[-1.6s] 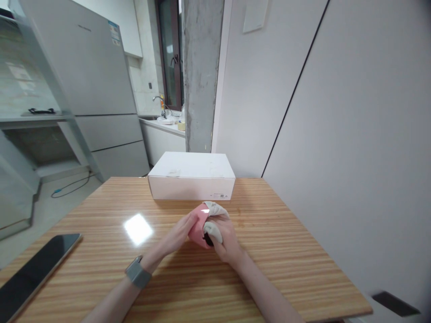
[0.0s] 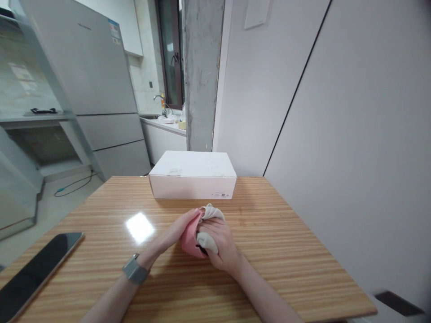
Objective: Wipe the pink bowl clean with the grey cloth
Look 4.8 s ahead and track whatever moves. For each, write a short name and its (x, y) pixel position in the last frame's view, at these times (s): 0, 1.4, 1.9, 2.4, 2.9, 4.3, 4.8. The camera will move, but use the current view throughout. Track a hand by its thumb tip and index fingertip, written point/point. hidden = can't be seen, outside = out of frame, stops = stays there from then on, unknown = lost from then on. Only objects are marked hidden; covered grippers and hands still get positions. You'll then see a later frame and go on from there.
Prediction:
pink faceted bowl: (195, 235) (207, 223) (194, 230) (205, 222) (197, 236) (199, 210) (206, 228)
grey cloth: (210, 228) (221, 219) (208, 234) (220, 220) (210, 233) (238, 203) (224, 215)
left hand: (199, 208)/(208, 212) (203, 220)/(210, 208) (196, 206)/(204, 216) (205, 216)/(208, 209) (203, 209)/(210, 217) (189, 200)/(197, 204) (194, 205)/(206, 212)
right hand: (203, 244)/(195, 241) (216, 223)/(213, 235) (199, 256)/(193, 242) (214, 230)/(211, 238) (202, 256)/(195, 242) (252, 197)/(246, 194) (221, 209)/(213, 205)

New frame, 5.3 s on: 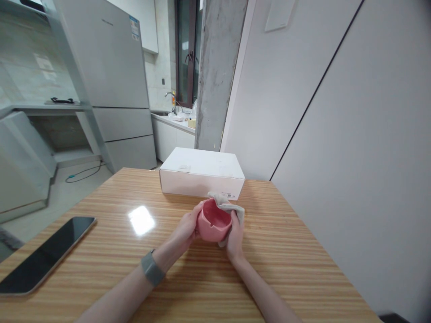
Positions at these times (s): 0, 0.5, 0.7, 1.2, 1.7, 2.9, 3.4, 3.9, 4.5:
pink faceted bowl: (214, 221) (218, 216) (216, 221) (215, 211) (222, 213) (223, 217) (211, 211) (222, 216) (209, 211)
grey cloth: (230, 209) (231, 207) (231, 205) (231, 210) (238, 207) hidden (230, 208) (239, 206) (228, 210)

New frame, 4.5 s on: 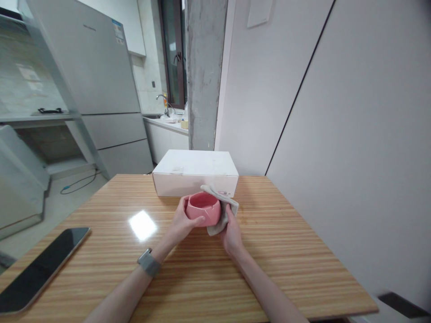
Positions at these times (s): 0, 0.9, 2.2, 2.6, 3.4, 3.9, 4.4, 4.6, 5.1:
pink faceted bowl: (203, 210) (209, 217) (210, 215) (206, 212) (211, 213) (205, 209) (194, 203) (198, 205) (231, 210)
grey cloth: (223, 207) (226, 204) (223, 205) (202, 236) (222, 226) (212, 235) (226, 228) (253, 251) (283, 264)
left hand: (205, 216)/(196, 197) (211, 228)/(205, 200) (216, 231)/(202, 197) (215, 230)/(193, 193) (218, 232)/(201, 197) (214, 226)/(194, 191) (204, 214)/(187, 191) (207, 215)/(191, 193) (241, 223)/(224, 195)
right hand: (226, 204)/(221, 197) (227, 200)/(216, 199) (223, 204)/(216, 201) (211, 209)/(197, 208) (226, 203)/(212, 200) (218, 206)/(204, 205) (240, 208)/(228, 209) (259, 222)/(245, 233) (289, 240)/(289, 237)

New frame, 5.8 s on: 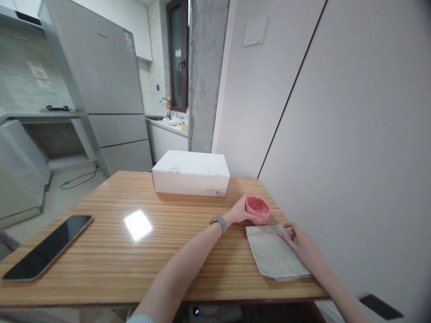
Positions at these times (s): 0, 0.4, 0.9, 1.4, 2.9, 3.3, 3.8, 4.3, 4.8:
left hand: (261, 223)/(256, 199) (254, 221)/(242, 196) (193, 245)/(193, 255) (188, 255)/(186, 267) (188, 256)/(186, 268) (187, 257)/(186, 268) (187, 257)/(186, 268) (190, 256)/(188, 265) (274, 228)/(253, 192)
right hand: (281, 234)/(283, 229) (281, 232)/(281, 229) (209, 247)/(209, 256) (207, 253)/(206, 260) (207, 255)/(208, 262) (207, 255)/(208, 262) (208, 256)/(208, 266) (208, 256)/(208, 267) (214, 260)/(210, 266)

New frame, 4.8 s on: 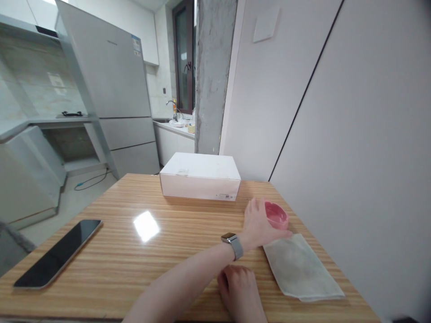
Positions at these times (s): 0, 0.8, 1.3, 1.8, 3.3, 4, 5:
pink faceted bowl: (275, 217) (238, 207) (155, 199) (157, 200) (154, 203) stops
grey cloth: (302, 266) (302, 266) (302, 266) (302, 266) (154, 291) (119, 272) (113, 271)
left hand: (294, 241)/(268, 198) (248, 219)/(232, 187) (166, 203)/(150, 186) (167, 204)/(151, 186) (154, 251)/(156, 246) (126, 232)/(121, 221) (187, 260)/(185, 270)
right hand: (226, 273)/(222, 280) (222, 266)/(221, 276) (220, 265)/(220, 278) (225, 264)/(226, 278) (237, 258)/(236, 252) (240, 263)/(237, 267) (217, 262)/(218, 275)

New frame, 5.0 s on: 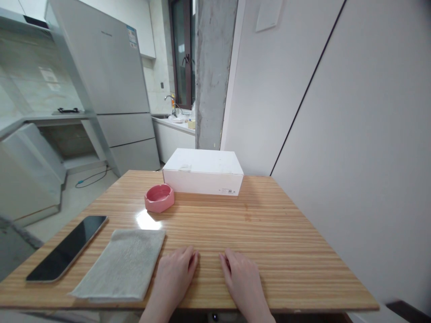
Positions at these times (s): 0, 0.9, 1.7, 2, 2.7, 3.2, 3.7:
pink faceted bowl: (160, 198) (160, 198) (160, 198) (160, 198) (161, 197) (199, 200) (207, 201)
left hand: (195, 252)/(193, 262) (195, 252)/(193, 262) (194, 252)/(193, 262) (194, 252)/(193, 262) (172, 193)/(155, 184) (206, 199)/(196, 183) (215, 201)/(203, 185)

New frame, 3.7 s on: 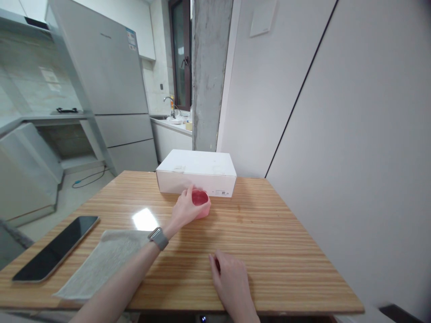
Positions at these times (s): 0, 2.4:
pink faceted bowl: (198, 203) (206, 212)
grey cloth: (109, 263) (219, 200)
left hand: (206, 203)/(196, 187) (196, 199)/(209, 200)
right hand: (213, 256)/(214, 268) (223, 209)/(217, 201)

